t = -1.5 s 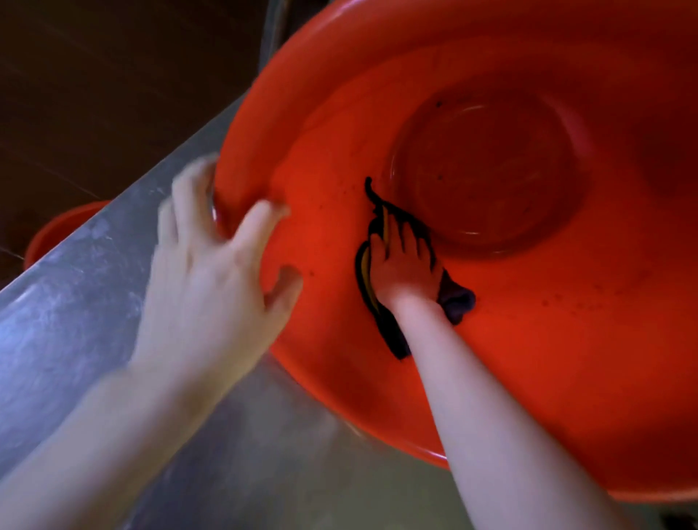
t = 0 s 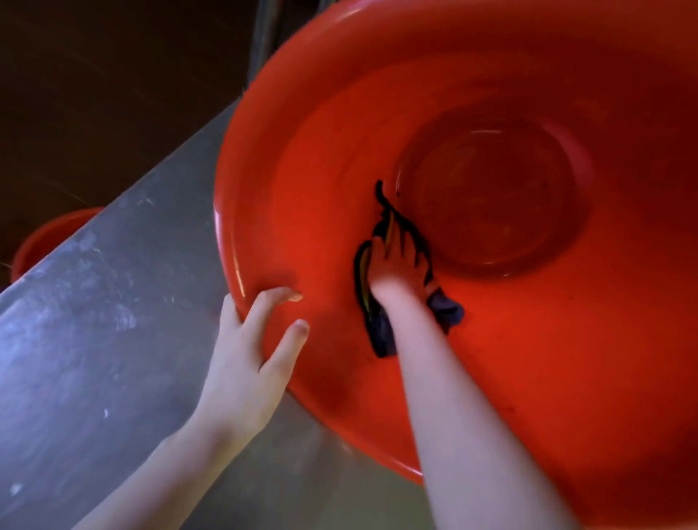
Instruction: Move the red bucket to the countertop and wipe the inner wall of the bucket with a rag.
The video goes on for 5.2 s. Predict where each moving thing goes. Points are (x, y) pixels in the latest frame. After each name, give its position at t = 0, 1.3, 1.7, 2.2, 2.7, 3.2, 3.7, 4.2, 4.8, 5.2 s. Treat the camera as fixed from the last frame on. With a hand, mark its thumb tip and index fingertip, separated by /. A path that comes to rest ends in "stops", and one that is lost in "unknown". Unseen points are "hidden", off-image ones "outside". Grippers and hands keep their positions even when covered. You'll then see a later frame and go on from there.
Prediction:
red plastic bucket with wire handle: (480, 251) (529, 248) (528, 250) (549, 268) (527, 287) (484, 231) (488, 224) (548, 213) (587, 250) (576, 161)
dark gray and yellow rag: (400, 279) (434, 304) (419, 291) (382, 357) (421, 388) (414, 275) (394, 271) (360, 313) (460, 328) (413, 185)
left hand: (312, 319)/(313, 300) (344, 330)/(338, 277) (341, 322)/(338, 278) (316, 268)/(318, 228) (320, 332)/(328, 298) (319, 325)/(309, 282) (320, 320)/(303, 276) (320, 191)/(309, 164) outside outside
right hand: (379, 241)/(398, 222) (402, 275)/(416, 248) (396, 253)/(412, 233) (343, 329)/(361, 278) (365, 371)/(379, 321) (384, 248)/(398, 228) (370, 237)/(387, 219) (320, 292)/(324, 220) (466, 289)/(440, 211) (424, 195)/(429, 139)

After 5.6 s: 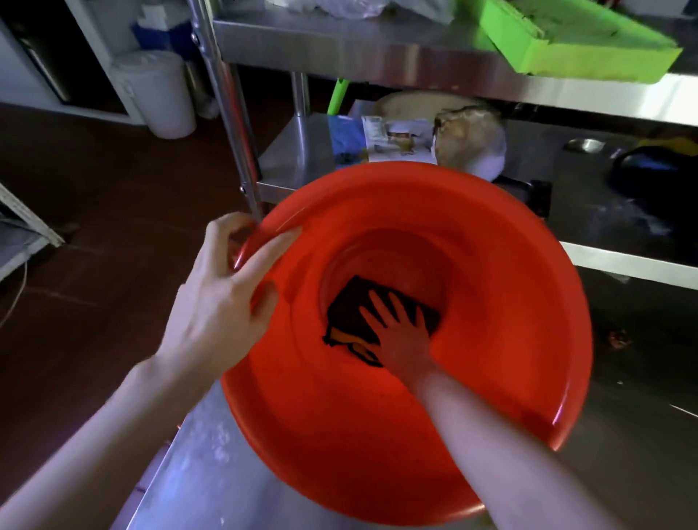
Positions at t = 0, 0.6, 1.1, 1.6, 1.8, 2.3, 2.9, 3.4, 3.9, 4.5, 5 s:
red plastic bucket with wire handle: (406, 341) (408, 334) (415, 330) (415, 327) (420, 330) (429, 336) (427, 336) (439, 344) (462, 358) (467, 360) (456, 356)
dark gray and yellow rag: (376, 319) (361, 311) (404, 271) (370, 320) (362, 310) (415, 292) (342, 350) (442, 328) (380, 366) (353, 347) (401, 373)
left hand: (268, 289)/(290, 227) (260, 290)/(285, 223) (261, 297)/(291, 228) (266, 301)/(295, 227) (272, 305)/(303, 230) (284, 318)/(317, 238) (275, 324)/(305, 249) (290, 340)/(325, 257) (303, 352)/(355, 260) (300, 345)/(343, 264) (295, 343)/(327, 262)
right hand: (365, 344)/(362, 306) (340, 326)/(326, 302) (390, 279)/(384, 247) (357, 353)/(336, 340) (346, 340)/(326, 312) (423, 299)/(404, 279) (338, 350)/(322, 343) (424, 345)/(428, 338) (373, 375)/(362, 360) (341, 332)/(335, 309) (393, 381)/(376, 365)

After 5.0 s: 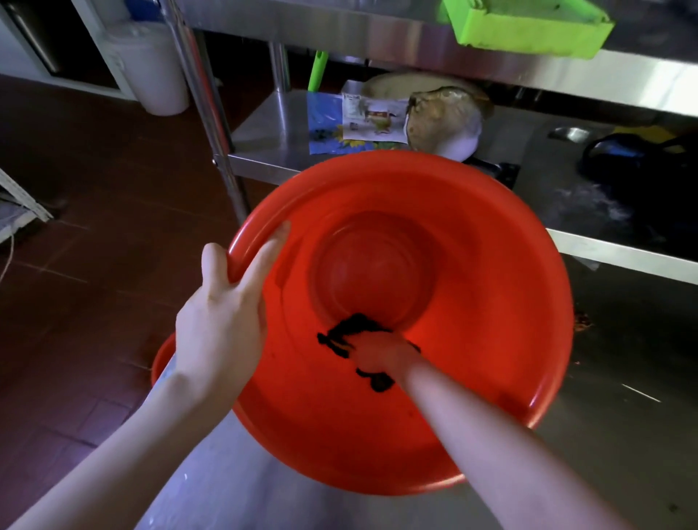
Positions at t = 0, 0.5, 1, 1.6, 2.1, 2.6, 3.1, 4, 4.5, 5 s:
red plastic bucket with wire handle: (397, 321) (406, 320) (405, 315) (404, 317) (394, 320) (395, 309) (399, 311) (376, 311) (308, 339) (285, 369)
dark gray and yellow rag: (366, 346) (430, 251) (441, 285) (326, 326) (439, 284) (368, 237) (340, 298) (354, 339) (413, 296) (547, 429)
left hand: (246, 305)/(273, 226) (259, 312)/(285, 228) (260, 308)/(281, 227) (254, 306)/(276, 227) (254, 312)/(268, 235) (247, 306)/(256, 235) (250, 308)/(259, 235) (239, 317)/(242, 243) (200, 328)/(179, 261) (372, 448)/(422, 375)
right hand: (357, 353)/(344, 339) (422, 265)/(420, 234) (424, 307)/(423, 287) (310, 324)/(306, 302) (417, 299)/(419, 273) (353, 252)/(338, 236) (338, 321)/(318, 312) (356, 334)/(341, 318) (475, 307)/(424, 239) (594, 440)/(565, 378)

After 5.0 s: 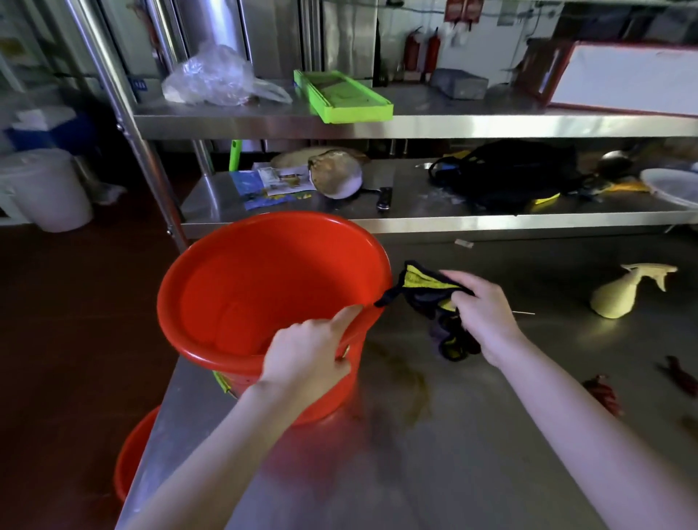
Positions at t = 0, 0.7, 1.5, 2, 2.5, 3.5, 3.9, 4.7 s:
red plastic bucket with wire handle: (278, 315) (208, 350) (177, 358) (165, 363) (162, 363) (204, 355) (204, 354) (189, 365)
dark gray and yellow rag: (436, 304) (202, 277) (273, 334) (201, 328) (177, 321) (255, 327) (210, 321) (186, 346)
left hand: (345, 347)/(359, 289) (132, 340)/(127, 272) (94, 284)/(105, 261) (81, 313)/(91, 286) (84, 318)/(88, 287) (136, 272)/(143, 245) (121, 312)/(122, 275) (113, 276)/(113, 246)
right hand: (458, 297)/(433, 272) (189, 324)/(183, 280) (246, 313)/(273, 285) (155, 322)/(176, 286) (112, 320)/(131, 279) (215, 316)/(239, 284) (141, 318)/(162, 283) (122, 346)/(139, 302)

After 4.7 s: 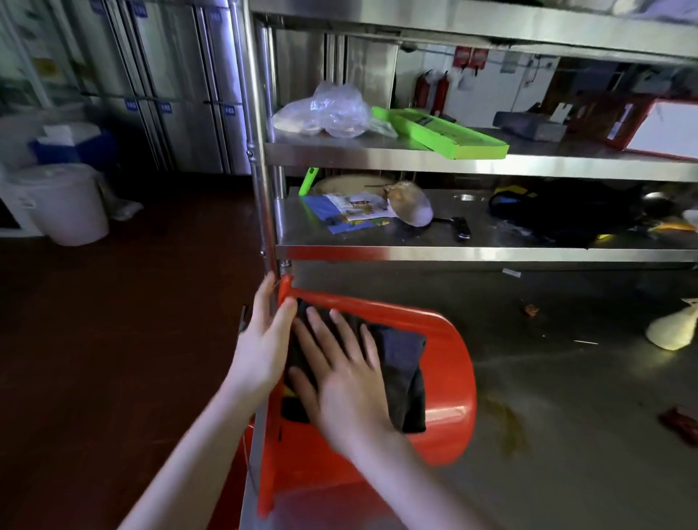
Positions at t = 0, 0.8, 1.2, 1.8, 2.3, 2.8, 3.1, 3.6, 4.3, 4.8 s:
red plastic bucket with wire handle: (365, 388) (371, 361) (372, 370) (367, 396) (366, 394) (365, 400) (366, 405) (372, 396) (380, 379) (372, 367)
dark gray and yellow rag: (356, 368) (409, 341) (364, 337) (450, 364) (447, 359) (358, 354) (356, 379) (435, 346) (385, 345) (443, 360)
left hand: (291, 297)/(282, 268) (298, 331)/(299, 297) (289, 353)/(292, 319) (300, 328)/(303, 299) (286, 360)/(294, 323) (276, 330)/(263, 295) (309, 288)/(289, 271) (303, 338)/(296, 307) (292, 388)/(294, 354) (310, 311)/(310, 279)
right hand: (297, 367)/(303, 323) (369, 328)/(380, 296) (309, 319)/(319, 296) (430, 329)/(439, 316) (412, 334)/(421, 313) (303, 342)/(314, 307) (297, 364)/(307, 322) (412, 321)/(418, 304) (338, 329)/(346, 302) (414, 335)/(429, 311)

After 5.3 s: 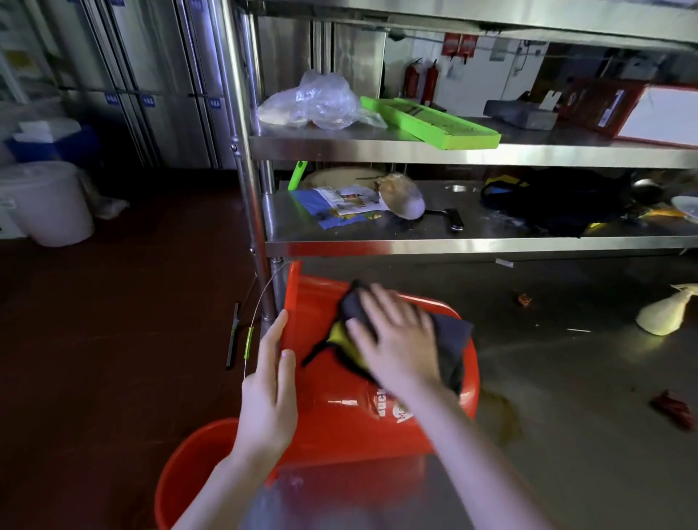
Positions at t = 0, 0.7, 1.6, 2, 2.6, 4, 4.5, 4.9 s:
red plastic bucket with wire handle: (373, 369) (378, 398) (361, 381) (359, 365) (360, 362) (327, 387) (330, 377) (329, 378)
dark gray and yellow rag: (398, 341) (364, 389) (358, 347) (363, 368) (422, 386) (333, 316) (389, 369) (408, 354)
left hand: (285, 352)/(286, 312) (304, 286)/(294, 268) (271, 373)/(272, 332) (280, 325)/(285, 295) (270, 328)/(279, 297) (236, 316)/(241, 290) (240, 318)/(246, 292) (245, 321)/(252, 291)
right hand: (356, 323)/(366, 295) (297, 390)/(303, 338) (307, 326)/(321, 294) (313, 377)/(317, 326) (402, 397)/(408, 350) (284, 288)/(296, 275) (347, 362)/(354, 320) (382, 350)/(386, 316)

